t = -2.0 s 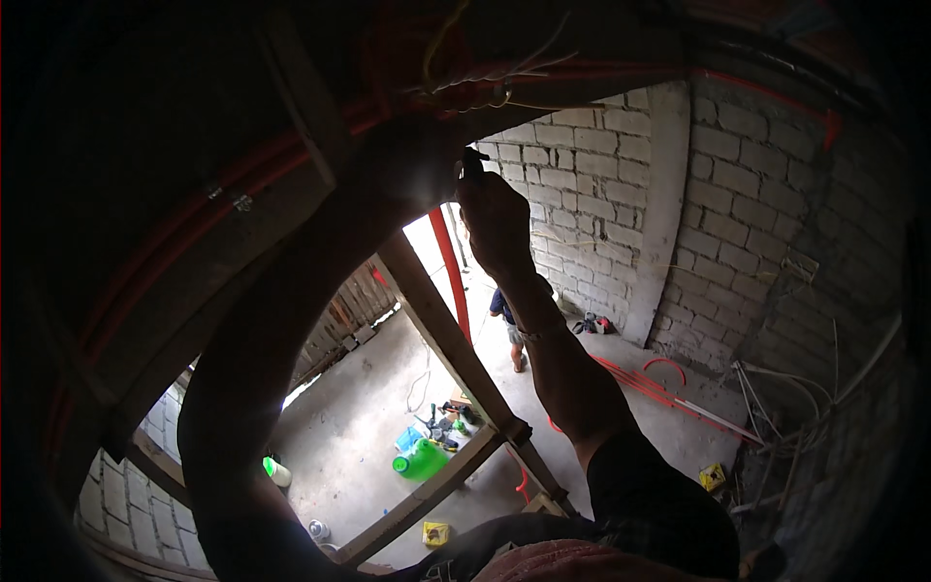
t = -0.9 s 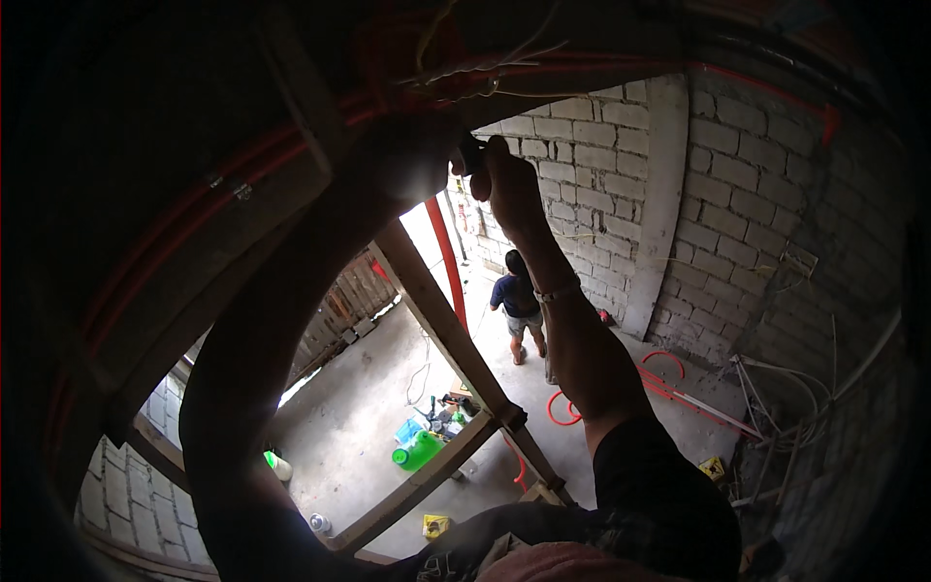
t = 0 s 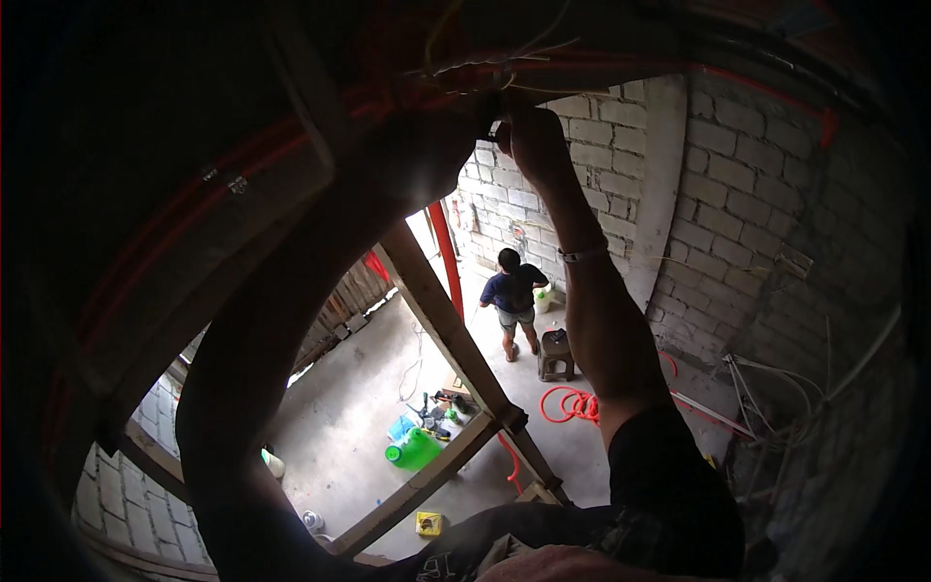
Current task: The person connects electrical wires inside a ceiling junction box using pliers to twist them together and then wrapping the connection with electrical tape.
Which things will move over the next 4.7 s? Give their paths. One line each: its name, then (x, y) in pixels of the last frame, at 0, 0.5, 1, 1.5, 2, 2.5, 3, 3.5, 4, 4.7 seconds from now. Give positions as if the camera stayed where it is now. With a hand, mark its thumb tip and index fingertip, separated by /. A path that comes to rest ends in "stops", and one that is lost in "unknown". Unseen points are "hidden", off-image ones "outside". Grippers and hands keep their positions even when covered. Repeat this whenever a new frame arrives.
roll of black electrical tape: (490, 116) (481, 184) (471, 151) (488, 153) (474, 168) (498, 134) (465, 155) (476, 140) (474, 148) (461, 179)
left hand: (460, 142)/(485, 114) (442, 153)/(453, 141) (446, 152)/(464, 137) (436, 153)/(451, 143) (454, 155)/(459, 146) (454, 159)/(452, 149) (473, 164)/(495, 145) (460, 137)/(480, 127) (446, 140)/(467, 133) (432, 156)/(428, 151)
right hand: (504, 100)/(482, 125) (515, 184)/(489, 199) (500, 131)/(472, 178) (512, 135)/(484, 149) (501, 154)/(478, 190) (517, 103)/(517, 124) (472, 131)/(471, 175) (473, 153)/(472, 125) (464, 160)/(468, 138) (472, 167)/(462, 197)

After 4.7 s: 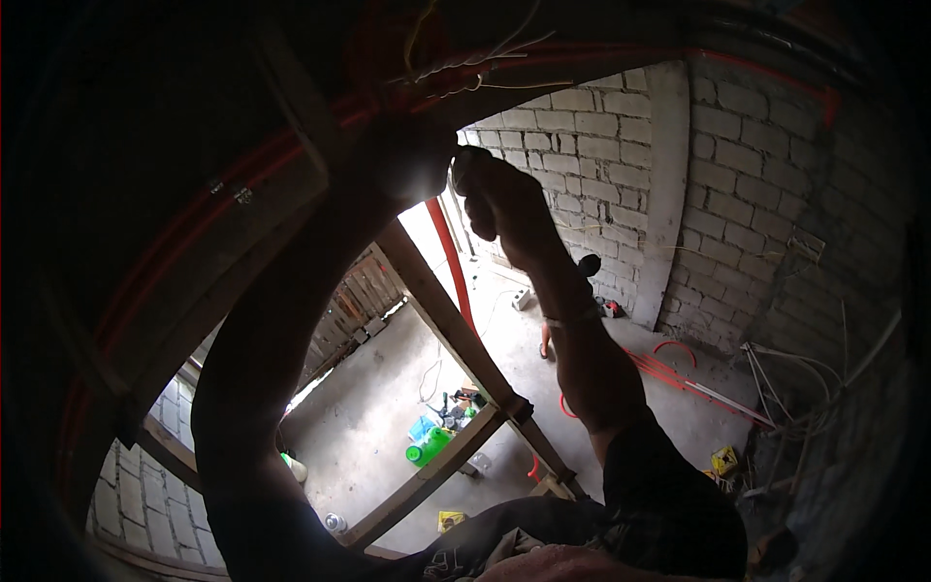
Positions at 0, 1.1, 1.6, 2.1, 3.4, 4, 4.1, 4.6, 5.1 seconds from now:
roll of black electrical tape: (467, 172) (472, 169) (474, 150) (467, 183) (433, 361) (434, 377) (446, 371) (444, 380) (442, 382)
left hand: (439, 152)/(435, 147) (446, 150)/(449, 140) (473, 132)/(498, 111) (455, 156)/(458, 142) (469, 150)/(453, 138) (341, 154)/(340, 121) (356, 175)/(345, 140) (359, 221)/(330, 189) (361, 219)/(330, 185)
right hand: (477, 160)/(469, 190) (497, 154)/(465, 175) (468, 153)/(460, 137) (468, 154)/(457, 164) (414, 375)/(425, 342) (416, 394)/(416, 355) (429, 389)/(433, 352) (423, 401)/(430, 359) (427, 402)/(426, 361)

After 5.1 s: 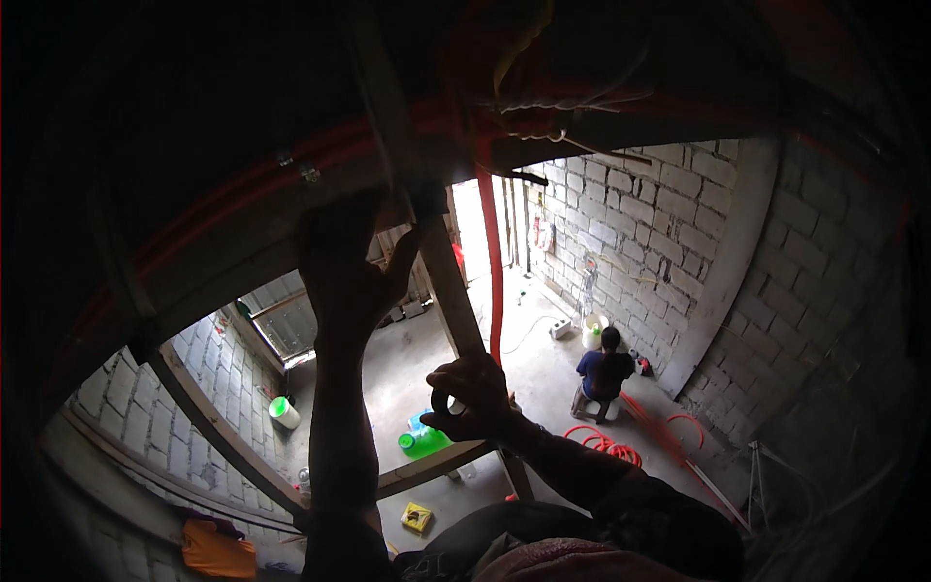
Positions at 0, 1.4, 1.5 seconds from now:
left hand: (410, 231)/(388, 193) (420, 406)/(453, 397) (424, 408)/(453, 396)
right hand: (424, 413)/(434, 379) (425, 427)/(426, 409) (426, 429)/(427, 409)

